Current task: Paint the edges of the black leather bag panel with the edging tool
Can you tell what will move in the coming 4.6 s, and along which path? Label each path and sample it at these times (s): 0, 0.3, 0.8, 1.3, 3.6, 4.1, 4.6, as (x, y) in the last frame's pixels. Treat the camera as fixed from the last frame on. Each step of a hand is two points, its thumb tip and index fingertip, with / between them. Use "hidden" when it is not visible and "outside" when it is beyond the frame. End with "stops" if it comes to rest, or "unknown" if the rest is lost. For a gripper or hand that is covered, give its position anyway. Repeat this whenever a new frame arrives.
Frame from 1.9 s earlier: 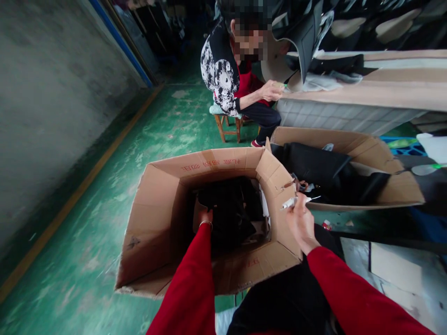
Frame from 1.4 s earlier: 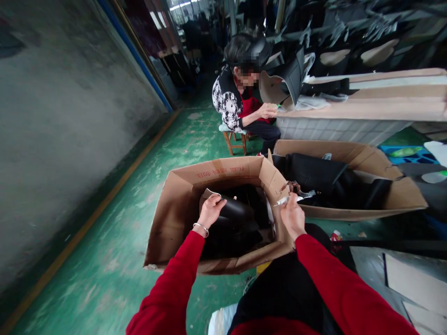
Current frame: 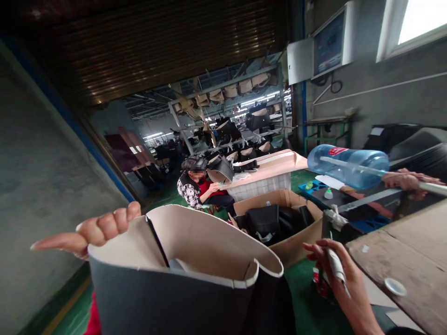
black leather bag panel with beige lining: (183, 277) (264, 313) (282, 303) (260, 266) hidden (245, 289) (262, 325)
white edging tool: (336, 266) (327, 264) (303, 287) (277, 232) hidden hidden (329, 311)
left hand: (45, 241)/(108, 232) outside/(197, 304) outside/(250, 302) (266, 301)/(252, 308) unknown
right hand: (315, 251)/(318, 246) (304, 268)/(300, 234) (280, 274)/(276, 278) (270, 228)/(260, 221) unknown

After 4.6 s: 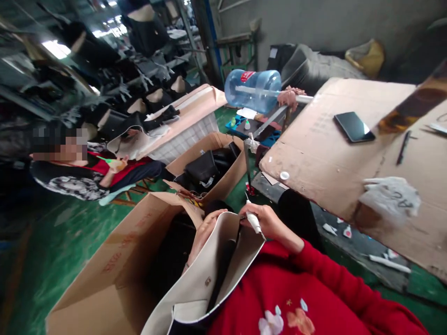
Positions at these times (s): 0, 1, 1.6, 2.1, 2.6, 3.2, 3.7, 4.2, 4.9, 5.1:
black leather bag panel with beige lining: (210, 274) (238, 259) (237, 259) (253, 245) (271, 243) (270, 242) (270, 244) (273, 244) (276, 247) (272, 245)
white edging tool: (254, 221) (264, 210) (267, 209) (320, 198) (318, 180) (313, 178) (332, 175) (325, 181) (319, 180) (323, 178)
left hand: (217, 221)/(227, 214) (253, 222)/(250, 211) (253, 216)/(251, 217) (259, 214)/(257, 214) (284, 195)/(279, 197) (286, 198)/(282, 197) (287, 199)/(283, 198) (293, 201)/(289, 200) (293, 203)/(290, 205) (285, 198)/(283, 200)
right hand: (241, 222)/(240, 218) (251, 213)/(253, 208) (254, 206)/(256, 204) (301, 189)/(292, 185) (302, 176)/(300, 178) (299, 176)/(296, 176) (316, 172)/(310, 175) (313, 183)/(306, 189) (309, 183)/(305, 193) (310, 177)/(306, 179)

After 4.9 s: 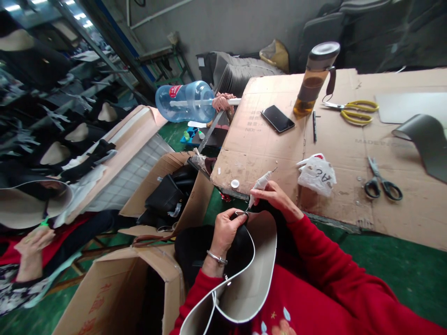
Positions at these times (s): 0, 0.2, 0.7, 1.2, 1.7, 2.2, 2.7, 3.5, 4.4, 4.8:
black leather bag panel with beige lining: (241, 276) (238, 273) (239, 274) (237, 273) (236, 272) (235, 268) (233, 269) (235, 271) stops
white edging tool: (260, 185) (263, 182) (256, 182) (244, 186) (260, 179) (271, 176) (266, 178) (258, 187) (260, 185) (260, 195)
left hand: (247, 216)/(246, 218) (240, 212)/(239, 214) (242, 214)/(242, 214) (238, 213)/(237, 213) (236, 213)/(235, 213) (235, 211)/(233, 211) (234, 212)/(231, 212) (234, 212)/(232, 210) (237, 213)/(235, 211) (233, 213)/(231, 212)
right hand: (251, 193)/(254, 201) (251, 185)/(251, 186) (244, 186)/(243, 186) (234, 189)/(235, 188) (245, 181)/(246, 181) (258, 176)/(255, 171) (252, 182)/(250, 180) (248, 199)/(246, 199) (251, 195)/(249, 196) (248, 206)/(241, 192)

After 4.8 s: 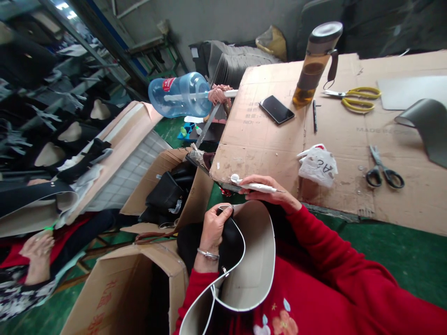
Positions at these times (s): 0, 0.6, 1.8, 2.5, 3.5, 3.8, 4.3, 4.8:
black leather bag panel with beige lining: (237, 267) (237, 267) (170, 318) (171, 299) (187, 247) (191, 248) (194, 255) (195, 257)
white edging tool: (261, 188) (259, 190) (234, 238) (212, 317) (221, 233) (221, 238) (221, 239) (221, 248)
left hand: (233, 208)/(231, 206) (234, 209)/(234, 207) outside (124, 271)/(122, 269) (138, 259)/(131, 258) (142, 259)/(139, 256) (152, 260)/(149, 251) (148, 271)/(146, 261)
right hand: (248, 200)/(241, 186) (245, 201)/(240, 192) (215, 244)/(213, 235) (200, 324)/(192, 326) (225, 232)/(212, 229) (217, 233)/(210, 232) (221, 244)/(211, 235) unknown

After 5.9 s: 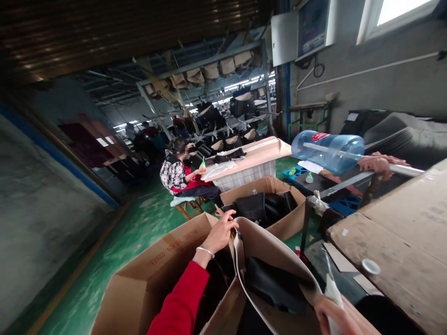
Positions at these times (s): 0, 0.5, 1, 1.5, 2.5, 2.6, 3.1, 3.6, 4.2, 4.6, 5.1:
black leather bag panel with beige lining: (276, 279) (289, 280) (289, 307) (289, 296) (273, 316) (276, 317) (285, 313) (289, 318) (321, 320) (350, 321) (353, 318)
white edging tool: (322, 289) (310, 262) (300, 240) (304, 261) (308, 254) (310, 255) (313, 250) (314, 256) outside outside (432, 292)
left hand: (228, 229)/(239, 230) (233, 261)/(245, 270) outside unknown

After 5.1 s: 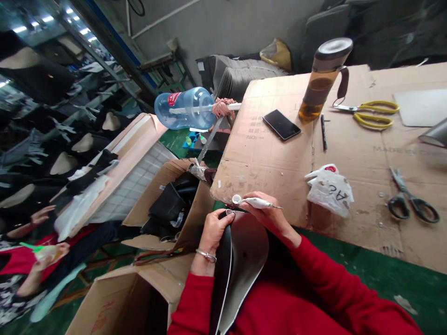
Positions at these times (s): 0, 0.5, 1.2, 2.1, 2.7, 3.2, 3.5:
black leather bag panel with beige lining: (239, 262) (239, 264) (240, 265) (242, 272) (248, 280) (236, 274) (235, 277)
white edging tool: (258, 203) (260, 204) (272, 198) (263, 202) (263, 199) (266, 200) (260, 203)
left hand: (236, 214)/(236, 215) (237, 215)/(236, 215) (238, 216)/(237, 214) (241, 224)/(241, 223) (247, 232)/(246, 236) (230, 220)/(230, 221) (231, 223)/(232, 225)
right hand: (243, 205)/(244, 203) (243, 204)/(244, 205) (253, 199)/(251, 195) (250, 208)/(250, 212) (251, 207)/(254, 215) (250, 200)/(249, 202) (246, 204)/(246, 203)

